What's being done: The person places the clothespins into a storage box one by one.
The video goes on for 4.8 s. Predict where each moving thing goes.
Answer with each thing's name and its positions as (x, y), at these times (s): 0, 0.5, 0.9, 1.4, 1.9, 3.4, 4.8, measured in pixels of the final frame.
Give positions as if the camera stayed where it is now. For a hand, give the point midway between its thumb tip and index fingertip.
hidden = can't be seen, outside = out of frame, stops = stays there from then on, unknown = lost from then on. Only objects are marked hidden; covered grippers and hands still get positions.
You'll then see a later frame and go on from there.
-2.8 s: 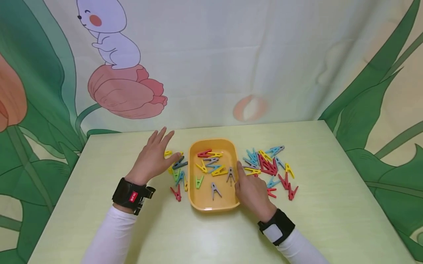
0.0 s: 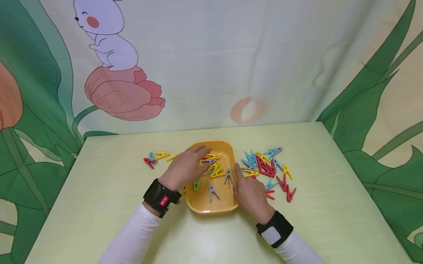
red clothespin: (149, 162) (148, 162) (148, 161) (148, 161) (153, 167) (206, 159) (209, 179)
left hand: (207, 155) (180, 140) (158, 145) (156, 158) (153, 165) (199, 157) (160, 157)

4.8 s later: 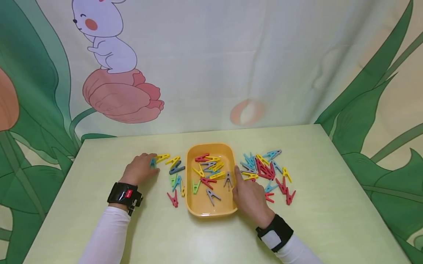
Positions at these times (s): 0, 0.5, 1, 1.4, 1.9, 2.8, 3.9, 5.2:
light blue clothespin: (153, 162) (149, 163) (169, 142) (197, 148) (210, 163) (217, 186) stops
yellow clothespin: (163, 158) (163, 158) (163, 158) (163, 158) (163, 158) (163, 158) (169, 149) (218, 179)
left hand: (159, 159) (151, 159) (169, 143) (192, 148) (204, 162) (164, 154) (169, 150) (180, 153)

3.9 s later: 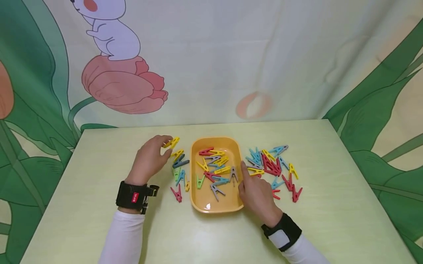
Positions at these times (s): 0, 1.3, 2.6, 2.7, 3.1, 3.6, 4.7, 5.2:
yellow clothespin: (172, 142) (222, 175) stops
yellow clothespin: (178, 154) (178, 154) (175, 154) (175, 154) (177, 147) (210, 152) (215, 169) (215, 169)
left hand: (173, 144) (184, 148) (173, 156) (172, 155) (173, 146) (202, 150) (176, 173) (181, 188)

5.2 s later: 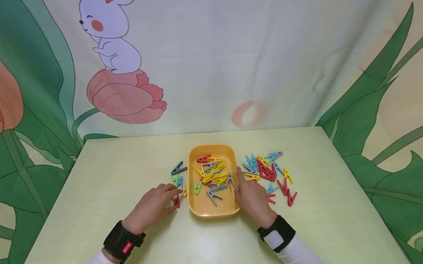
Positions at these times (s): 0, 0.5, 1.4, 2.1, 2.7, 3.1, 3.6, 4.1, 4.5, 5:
red clothespin: (176, 201) (175, 208) (198, 178) (205, 197) stops
dark blue clothespin: (178, 169) (178, 169) (178, 169) (178, 169) (178, 169) (179, 167) (173, 155) (199, 157) (198, 194) (198, 194)
left hand: (179, 193) (177, 201) (196, 176) (196, 160) (175, 157) (180, 164) (174, 155) (197, 157) (204, 161) (180, 154)

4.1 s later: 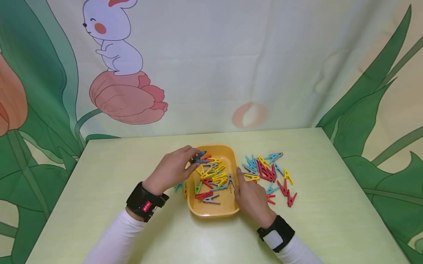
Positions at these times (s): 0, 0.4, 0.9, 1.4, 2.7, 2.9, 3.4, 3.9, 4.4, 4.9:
dark blue clothespin: (200, 158) (198, 195) stops
green clothespin: (175, 182) (175, 182) (175, 182) (173, 181) (183, 160) (197, 155) (211, 179) stops
left hand: (197, 157) (204, 162) (181, 154) (173, 172) (182, 159) (194, 155) (209, 151) (196, 147) (180, 164) (181, 181)

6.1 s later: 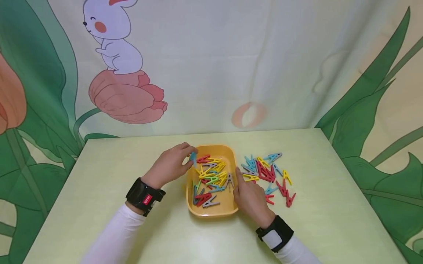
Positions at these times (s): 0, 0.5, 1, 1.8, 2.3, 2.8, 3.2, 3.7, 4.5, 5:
light blue clothespin: (193, 158) (214, 169) stops
yellow clothespin: (185, 192) (185, 192) (185, 192) (182, 194) (182, 164) (206, 175) stops
left hand: (193, 156) (205, 152) (181, 157) (178, 185) (177, 165) (201, 155) (192, 152) (187, 164) stops
right hand: (228, 172) (228, 172) (228, 172) (229, 172) (228, 172) (228, 172) (228, 172) (228, 172) (228, 172) (259, 165)

